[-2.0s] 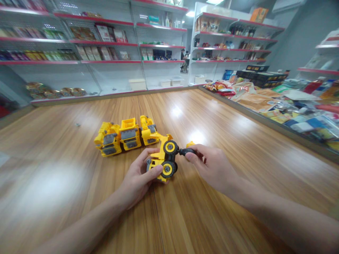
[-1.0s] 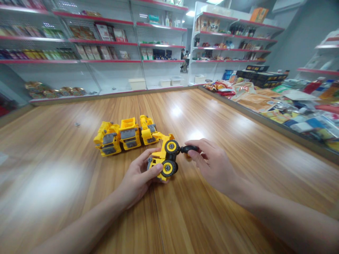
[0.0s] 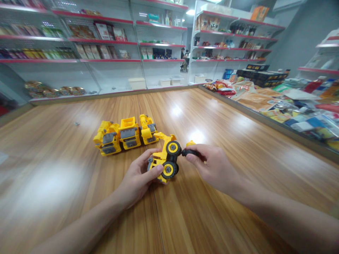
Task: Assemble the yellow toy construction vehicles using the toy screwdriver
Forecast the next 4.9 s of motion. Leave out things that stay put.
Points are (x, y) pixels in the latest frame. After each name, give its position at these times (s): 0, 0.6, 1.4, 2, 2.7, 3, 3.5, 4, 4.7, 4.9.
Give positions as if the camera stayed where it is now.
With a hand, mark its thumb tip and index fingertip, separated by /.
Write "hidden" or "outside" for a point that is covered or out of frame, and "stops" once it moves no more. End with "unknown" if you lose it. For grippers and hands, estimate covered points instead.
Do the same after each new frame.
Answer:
yellow toy cement mixer truck: (164, 160) (163, 162) (166, 164) (166, 164) (166, 163) (163, 163) (165, 176) (167, 186) (172, 178) (173, 177)
black toy screwdriver: (191, 152) (188, 155) (192, 158) (193, 158) (193, 158) (197, 148) (201, 150) (197, 155) (211, 145) (209, 154)
yellow toy mixer drum: (191, 145) (191, 145) (191, 145) (191, 145) (191, 145) (191, 145) (191, 145) (191, 149) (197, 142) hidden
left hand: (164, 166)/(163, 152) (161, 163)/(160, 158) (161, 166)/(164, 157) (162, 167)/(163, 158) (161, 165)/(163, 158) (159, 161)/(160, 153) (159, 173)/(161, 161) (161, 190)/(175, 177) (170, 201)/(175, 167) (170, 203)/(174, 168)
right hand: (189, 157)/(183, 154) (186, 160)/(180, 152) (186, 160)/(182, 161) (186, 158)/(187, 168) (186, 159)/(187, 168) (197, 151)/(190, 149) (195, 149)/(191, 139) (200, 156)/(187, 141) (199, 141)/(197, 135) (195, 152)/(190, 143)

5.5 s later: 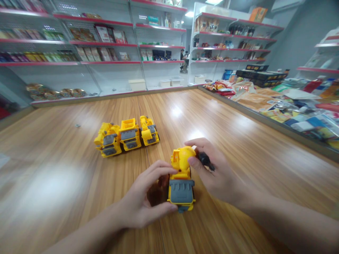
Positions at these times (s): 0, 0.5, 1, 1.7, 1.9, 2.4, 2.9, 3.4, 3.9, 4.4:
black toy screwdriver: (205, 159) (202, 162) (197, 162) (200, 162) (199, 160) (198, 161) (197, 161) (198, 161) (196, 165) (198, 164)
yellow toy mixer drum: (185, 157) (182, 162) (179, 163) (181, 161) (180, 160) (178, 161) (178, 162) (179, 162) (178, 163) (181, 161)
left hand: (173, 208)/(179, 175) (173, 210)/(178, 175) (173, 207)/(178, 175) (173, 205)/(176, 163) (173, 204)/(175, 163) (173, 208)/(173, 158) (173, 206)/(173, 159) (173, 209)/(172, 159) (174, 209)/(171, 163) (173, 204)/(172, 159)
right hand: (192, 157)/(187, 146) (188, 162)/(182, 154) (182, 163)/(183, 162) (184, 162)/(193, 175) (183, 161)/(191, 173) (181, 163)/(184, 173) (181, 165)/(182, 172) (180, 166)/(180, 169) (181, 167)/(190, 173) (182, 167)/(194, 173)

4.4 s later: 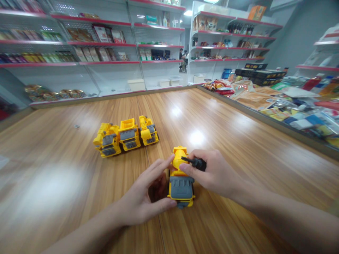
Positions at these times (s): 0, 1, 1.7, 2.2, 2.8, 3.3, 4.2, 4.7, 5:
yellow toy cement mixer truck: (181, 179) (179, 178) (168, 168) (169, 166) (164, 165) (164, 161) (179, 151) (180, 143) (179, 135)
black toy screwdriver: (197, 163) (197, 161) (201, 159) (200, 162) (195, 166) (195, 160) (193, 163) (196, 152) (195, 145)
yellow toy mixer drum: (180, 159) (179, 159) (178, 156) (178, 156) (173, 152) (169, 147) (181, 138) (179, 131) (177, 125)
left hand: (172, 203)/(171, 158) (172, 199)/(173, 159) (149, 163)/(154, 152) (163, 172)/(161, 154) (151, 154)/(155, 154) (154, 158)/(148, 153) (166, 176)/(165, 155) unknown
right hand: (181, 166)/(193, 172) (183, 163)/(189, 169) (190, 161)/(186, 157) (191, 166)/(191, 169) (186, 170)/(182, 167) (187, 162)/(184, 161) (190, 161)/(178, 149) (194, 154)/(184, 142) (189, 144)/(184, 132)

